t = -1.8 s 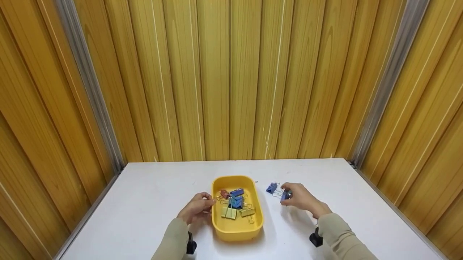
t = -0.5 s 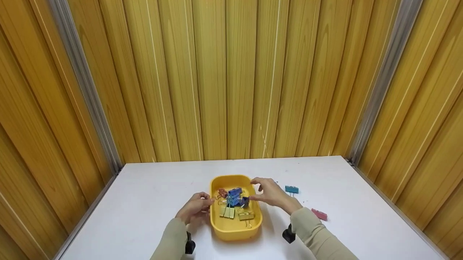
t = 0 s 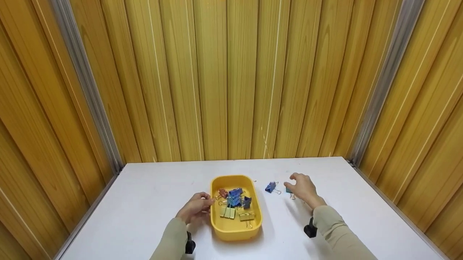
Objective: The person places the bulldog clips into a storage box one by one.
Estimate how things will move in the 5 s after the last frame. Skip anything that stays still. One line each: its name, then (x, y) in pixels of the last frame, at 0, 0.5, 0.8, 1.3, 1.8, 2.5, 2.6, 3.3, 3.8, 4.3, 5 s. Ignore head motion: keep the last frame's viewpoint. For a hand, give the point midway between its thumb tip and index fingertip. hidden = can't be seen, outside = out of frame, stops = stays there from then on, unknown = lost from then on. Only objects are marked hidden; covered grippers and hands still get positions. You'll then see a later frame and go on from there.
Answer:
teal bulldog clip: (289, 190) (288, 189) (288, 189) (288, 193) (290, 193) (285, 187) (283, 186) (267, 184) (252, 185) (243, 189) (239, 212)
right hand: (291, 184) (291, 188) (292, 194) (292, 198) (295, 197) (287, 191) (285, 190) (268, 187) (252, 188) (242, 193) (290, 186)

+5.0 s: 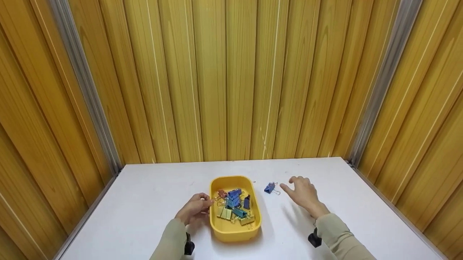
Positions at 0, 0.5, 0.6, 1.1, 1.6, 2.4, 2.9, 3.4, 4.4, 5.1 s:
pink bulldog clip: (318, 217) (318, 217) (318, 217) (317, 223) hidden hidden hidden (303, 210) (289, 206) (277, 204)
right hand: (289, 187) (314, 198) (316, 201) (318, 213) (317, 213) (311, 207) (306, 203) (300, 200) (285, 196) (272, 195)

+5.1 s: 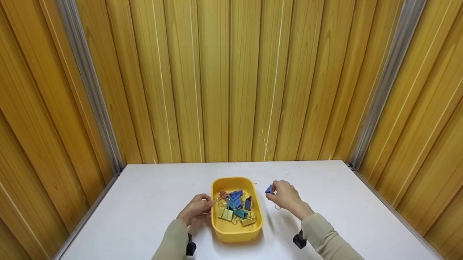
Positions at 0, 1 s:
pink bulldog clip: (278, 206) (247, 213)
right hand: (273, 197) (277, 179)

